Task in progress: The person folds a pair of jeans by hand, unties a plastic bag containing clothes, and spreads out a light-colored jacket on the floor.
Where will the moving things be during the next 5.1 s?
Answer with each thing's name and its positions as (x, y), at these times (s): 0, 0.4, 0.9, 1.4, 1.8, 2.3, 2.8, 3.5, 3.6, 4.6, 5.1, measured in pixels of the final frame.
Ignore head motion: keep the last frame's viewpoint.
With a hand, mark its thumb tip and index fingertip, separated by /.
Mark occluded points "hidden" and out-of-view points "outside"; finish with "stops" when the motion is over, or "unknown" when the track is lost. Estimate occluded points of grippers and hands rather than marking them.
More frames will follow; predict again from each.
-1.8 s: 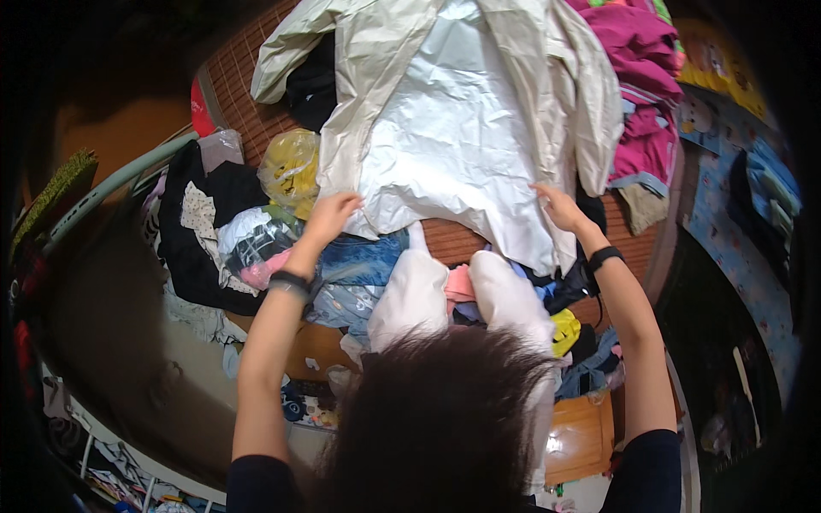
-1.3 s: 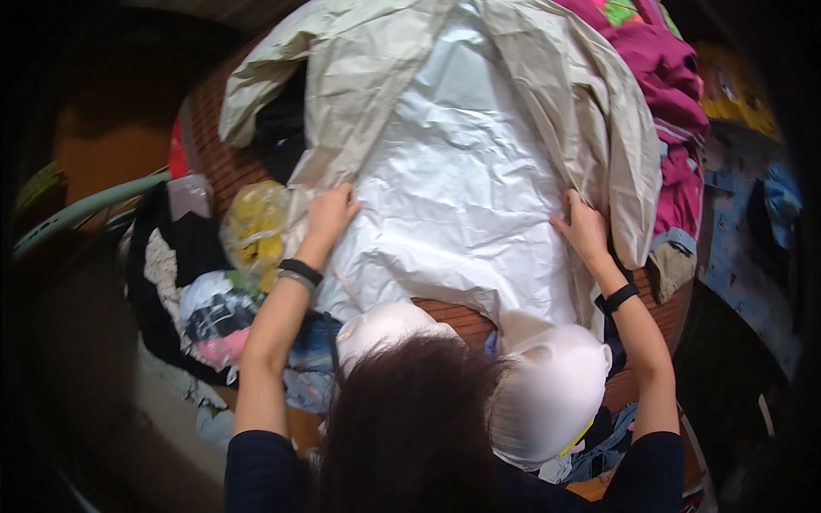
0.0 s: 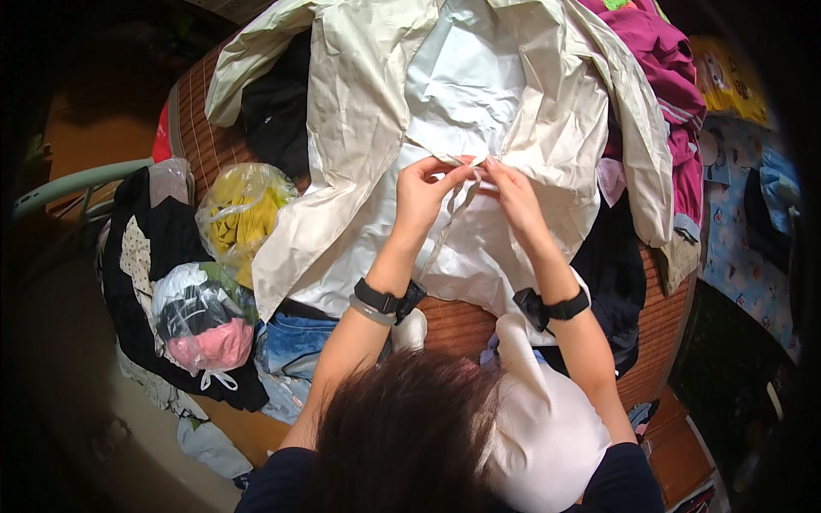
left hand: (469, 168)/(469, 163) (441, 157)/(451, 166) (445, 157)/(442, 178) (440, 177)/(450, 190) (443, 183)/(458, 190) (436, 183)/(443, 176) (433, 152)/(429, 160) (399, 123)/(386, 151) (397, 127)/(384, 153) (386, 156)/(374, 173) (393, 161)/(383, 179)
right hand: (477, 166)/(466, 162) (471, 202)/(456, 190) (469, 201)/(459, 193) (469, 190)/(464, 184) (468, 188)/(464, 175) (472, 193)/(472, 183) (515, 161)/(505, 155) (595, 159)/(585, 156) (595, 166)/(586, 163) (576, 175)/(575, 163) (582, 231)/(573, 224)

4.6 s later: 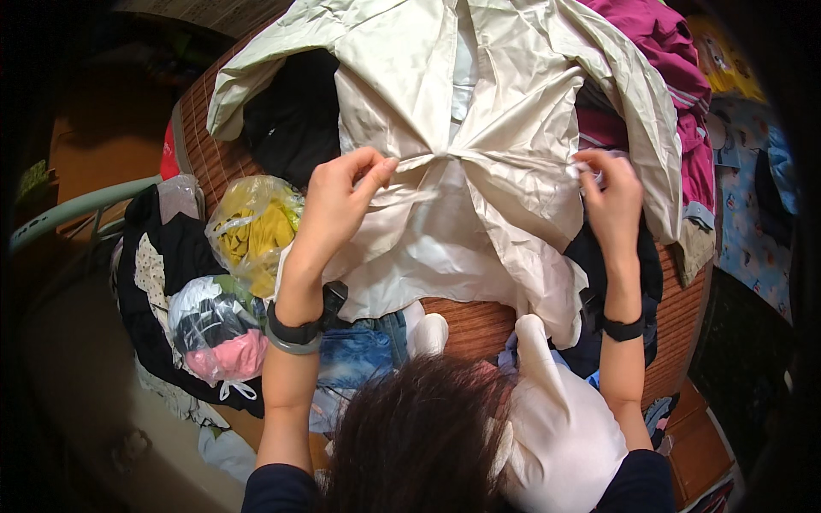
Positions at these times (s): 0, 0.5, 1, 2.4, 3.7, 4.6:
cream long-sleeved jacket with ties: (449, 147) (455, 146) (461, 144) (468, 142) (463, 146) (462, 152)
left hand: (390, 163)/(379, 180) (397, 167)/(389, 185) (443, 183)/(435, 167) (464, 172)/(464, 132) (456, 205)/(449, 194) (450, 206)/(442, 184)
right hand: (585, 170)/(583, 158) (594, 227)/(585, 221) (487, 173)/(490, 152) (485, 196)/(490, 180) (487, 183)/(495, 177) (486, 170)/(486, 169)

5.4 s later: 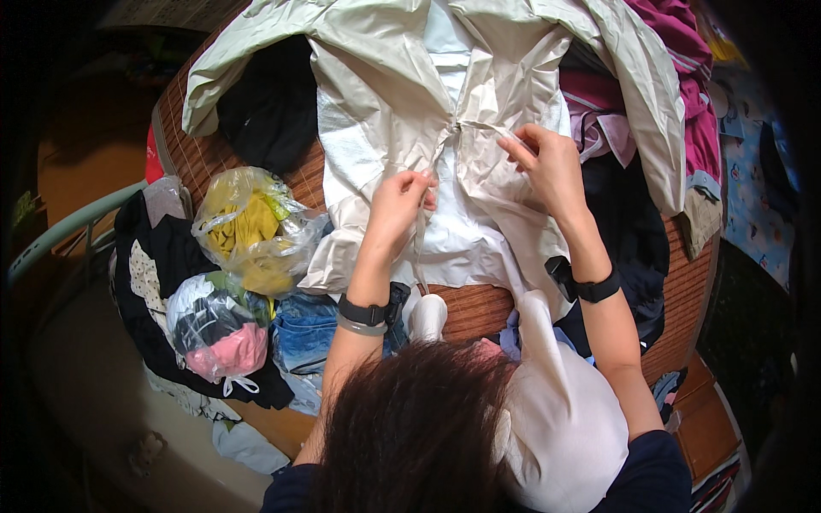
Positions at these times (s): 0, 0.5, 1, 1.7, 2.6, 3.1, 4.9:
left hand: (436, 179)/(436, 187) (459, 149)/(456, 141) (443, 104)/(454, 94) (468, 123)/(463, 115) (451, 103)/(444, 109) (455, 99)/(455, 109) (355, 282)/(337, 248)
right hand: (503, 145)/(514, 150) (497, 153)/(517, 152) (479, 84)/(466, 80) (472, 103)/(468, 102) (463, 113)/(465, 102) (472, 128)/(469, 122) (419, 68)/(440, 58)

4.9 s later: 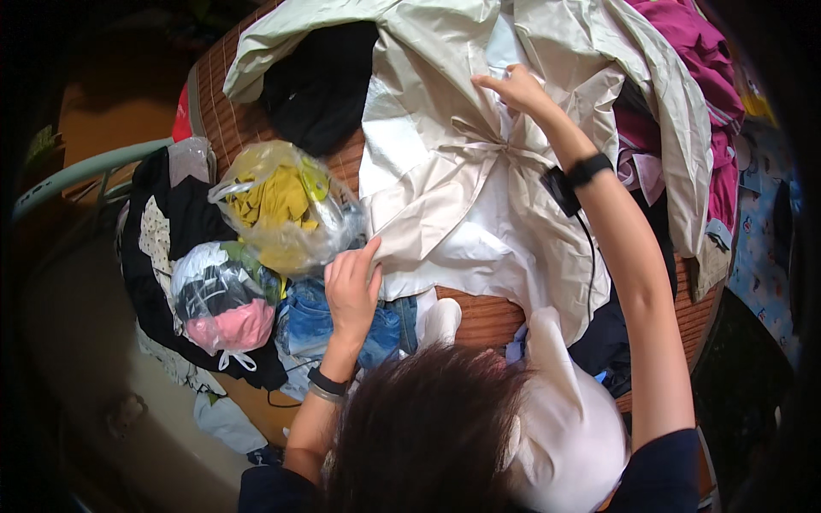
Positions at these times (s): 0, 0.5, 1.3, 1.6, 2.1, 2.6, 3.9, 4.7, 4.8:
cream long-sleeved jacket with ties: (498, 144) (494, 149) (502, 136) (492, 101) (495, 132) (493, 144) (497, 108) (535, 55) (524, 63)
left hand: (381, 270)/(372, 232) (389, 309)/(381, 307) (395, 250)/(389, 227) (380, 225)/(365, 217) (320, 271)/(341, 266) (353, 321)/(352, 299) outside outside outside
right hand: (478, 72)/(497, 68) (503, 123)/(515, 98) outside/(510, 2) outside (516, 202)/(513, 172) (569, 291)/(575, 276) (635, 18)/(641, 8) unknown

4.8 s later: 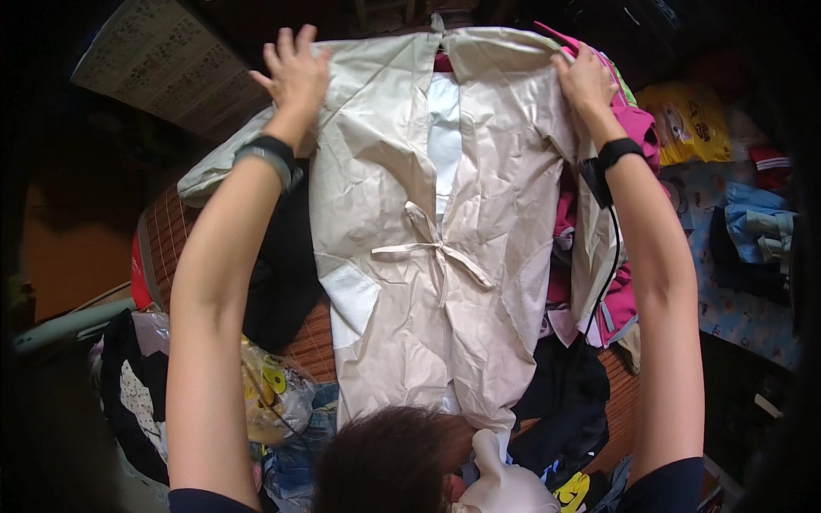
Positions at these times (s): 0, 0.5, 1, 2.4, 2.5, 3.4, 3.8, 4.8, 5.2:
cream long-sleeved jacket with ties: (439, 241) (445, 234) (442, 252) (439, 322) (440, 309) (438, 312) (439, 303) (438, 262) (435, 250)
left hand: (323, 45)/(308, 27) (423, 198)/(428, 145) (425, 329)/(438, 289) (319, 436)/(311, 429) (321, 434)/(316, 429) (312, 414)/(318, 419) (416, 411)/(416, 396) (432, 383)/(429, 370) (450, 355)/(456, 327)
right hand: (556, 57)/(577, 44) (507, 198)/(500, 157) (477, 346)/(452, 324) (532, 438)/(549, 425) (533, 439)/(538, 437) (535, 416)/(533, 415) (535, 428)/(535, 424) (495, 376)/(499, 343) (496, 335)/(514, 296)

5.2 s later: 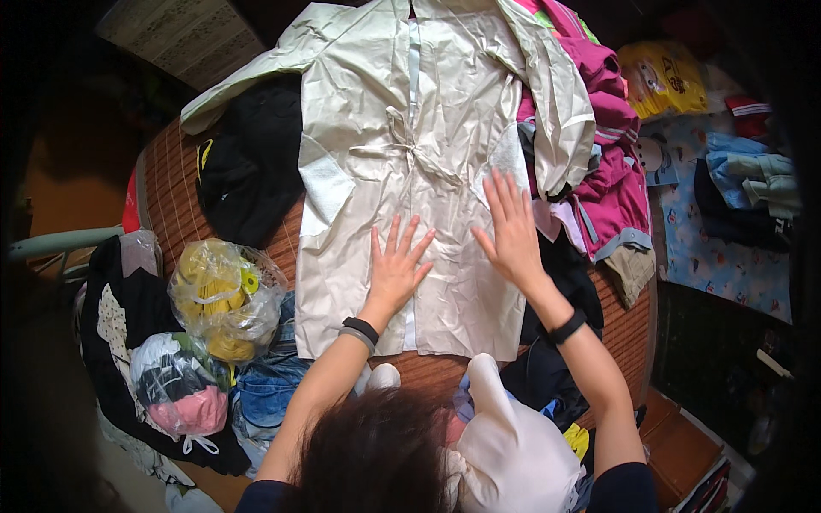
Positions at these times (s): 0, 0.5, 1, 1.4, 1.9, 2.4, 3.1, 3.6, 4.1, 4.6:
left hand: (431, 263)/(434, 229) (433, 260)/(434, 226) (312, 240)/(311, 248) (319, 258)/(313, 265) (293, 306)/(290, 302) (315, 335)/(309, 328) (372, 316)/(371, 287) (411, 297)/(405, 261) (424, 276)/(417, 235) (435, 288)/(433, 244)
right hand: (475, 227)/(488, 179) (493, 210)/(497, 175) (427, 228)/(426, 203) (423, 254)/(415, 220) (462, 266)/(463, 239) (502, 334)/(506, 324) (514, 302)/(525, 286) (417, 293)/(415, 256) (562, 172)/(594, 150) (621, 156)/(620, 148)

